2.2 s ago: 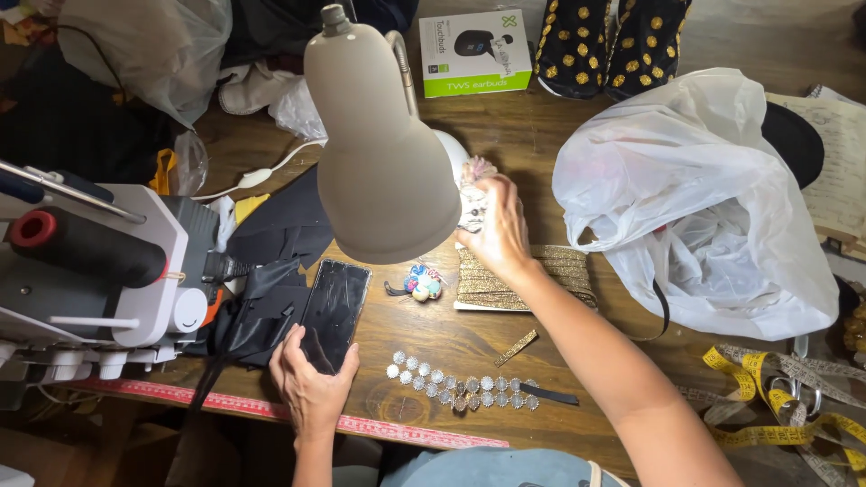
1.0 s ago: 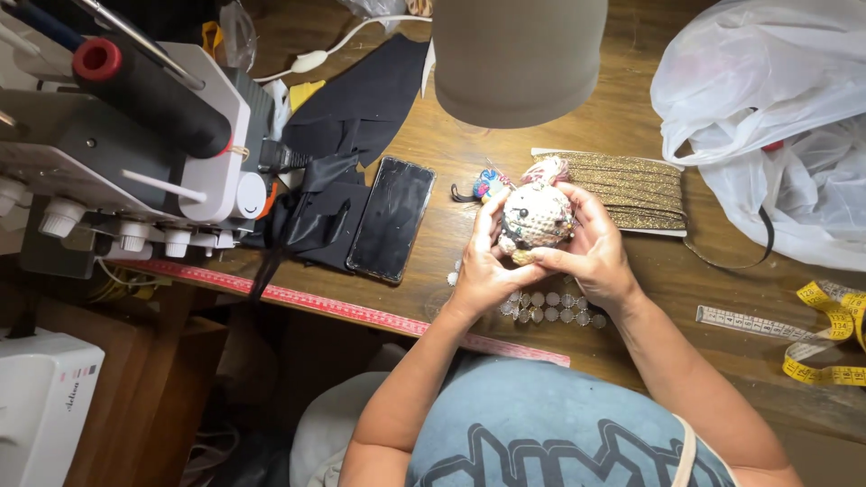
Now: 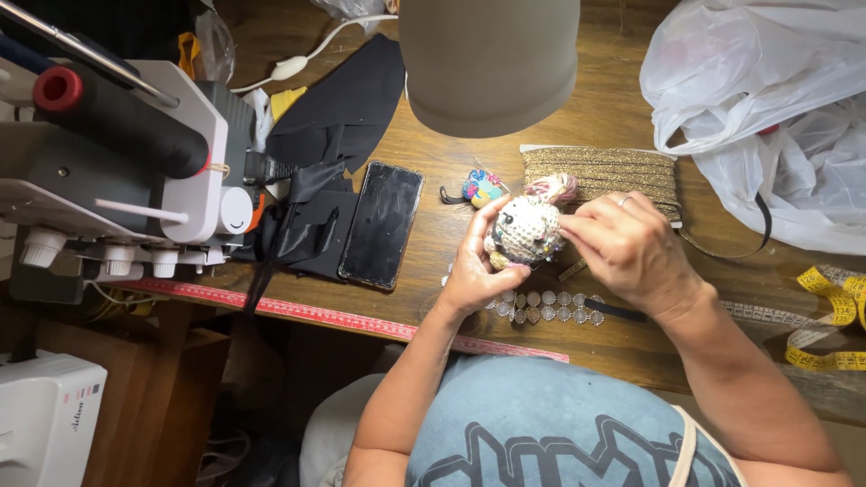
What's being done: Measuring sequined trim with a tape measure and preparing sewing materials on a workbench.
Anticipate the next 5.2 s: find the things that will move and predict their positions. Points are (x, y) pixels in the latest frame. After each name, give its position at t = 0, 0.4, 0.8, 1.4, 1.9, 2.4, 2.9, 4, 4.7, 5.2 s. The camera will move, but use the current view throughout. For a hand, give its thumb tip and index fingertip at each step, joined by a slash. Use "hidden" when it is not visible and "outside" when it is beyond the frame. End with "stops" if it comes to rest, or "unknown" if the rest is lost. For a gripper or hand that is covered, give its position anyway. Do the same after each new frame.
crocheted doll pincushion: (526, 229) (531, 230) (532, 230) (528, 230) (526, 230) (524, 226) (530, 223) (523, 217) (643, 267) (664, 315)
left hand: (529, 271)/(508, 198) (529, 270)/(509, 199) (525, 268)/(508, 202) (526, 267)/(505, 202) (520, 265)/(499, 203) (521, 265)/(492, 197) (527, 261)/(511, 202) (525, 251)/(492, 194) (618, 303)/(622, 228) (637, 340)/(657, 277)
right hand: (565, 227)/(565, 224) (573, 241)/(577, 245) (604, 202)/(599, 203) (578, 222)/(567, 216) (563, 208)/(557, 209) (569, 228)/(562, 229) (566, 227)/(569, 226) (593, 187)/(589, 186) (746, 259)/(745, 254) (723, 361)/(733, 349)

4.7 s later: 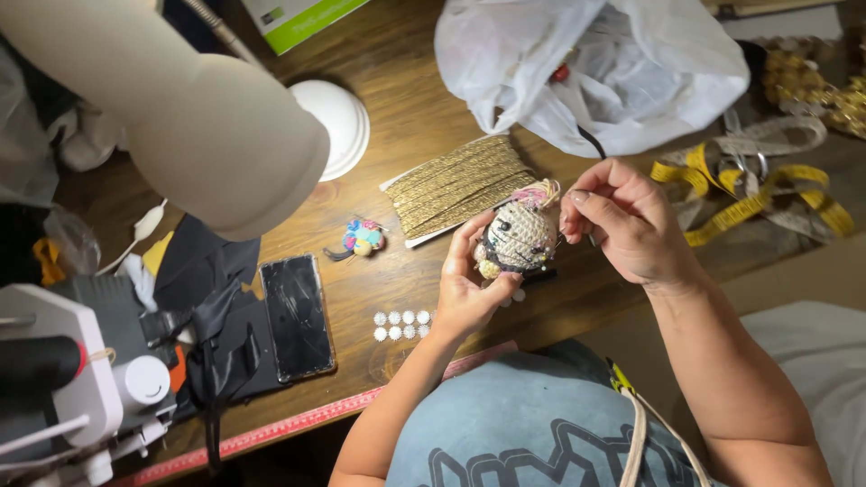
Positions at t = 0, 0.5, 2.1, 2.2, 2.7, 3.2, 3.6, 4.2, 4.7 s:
crocheted doll pincushion: (521, 235) (560, 266) (571, 244) (565, 242) (559, 217) (549, 196) (542, 198) (556, 200) (564, 192)
large white plastic bag: (589, 68) (589, 68) (589, 68) (589, 68) (589, 68) (589, 68) (589, 68) (519, 29) (513, 24)
left hand: (519, 276)/(488, 213) (551, 298)/(537, 237) (533, 235)/(560, 239) (532, 236)/(555, 240) (524, 217)/(553, 238) (540, 248)/(519, 230) (528, 235)/(511, 191) (548, 237)/(524, 199) (559, 229)/(538, 204)
right hand: (576, 194)/(575, 189) (621, 279)/(622, 265) (859, 296)/(865, 296) (839, 285)/(857, 290) (668, 234)/(694, 206) (573, 218)/(584, 178) (572, 220)/(580, 189) (532, 105)/(532, 99) (518, 87)/(512, 59)

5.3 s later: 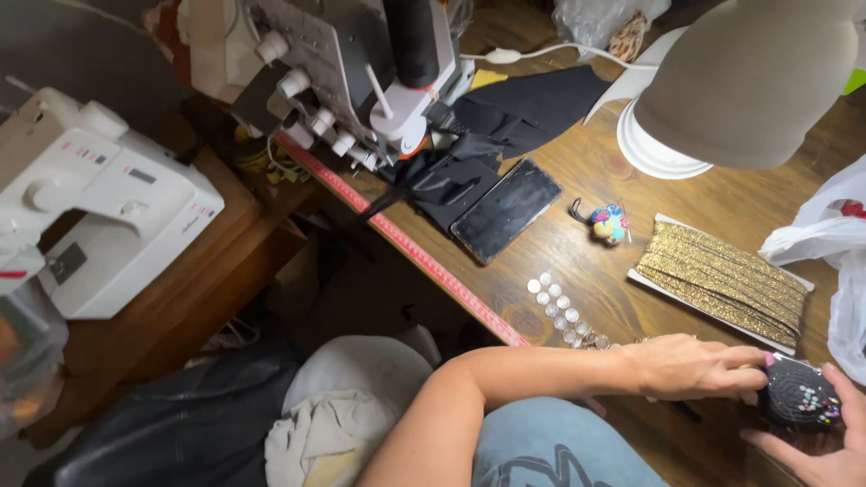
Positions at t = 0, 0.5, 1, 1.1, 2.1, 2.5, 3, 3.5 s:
crocheted doll pincushion: (798, 395) (790, 370) (635, 255) (633, 259) (635, 279) (634, 283) (628, 284) (779, 191)
sewing needle with thread: hidden hidden hidden hidden hidden (625, 260) (604, 248) (570, 220)
left hand: (736, 402)/(757, 383) (734, 373)/(775, 341) (620, 265)/(625, 217) (621, 273)/(629, 226) (614, 285)/(618, 257) (618, 264)/(629, 253) (605, 239)/(602, 241) (569, 225)/(572, 208)
right hand: (750, 430)/(824, 369) (742, 408)/(809, 341) (622, 290)/(644, 233) (616, 298)/(638, 235) (596, 298)/(665, 268) (593, 302)/(658, 266) (622, 299)/(655, 259) (720, 206)/(815, 157)

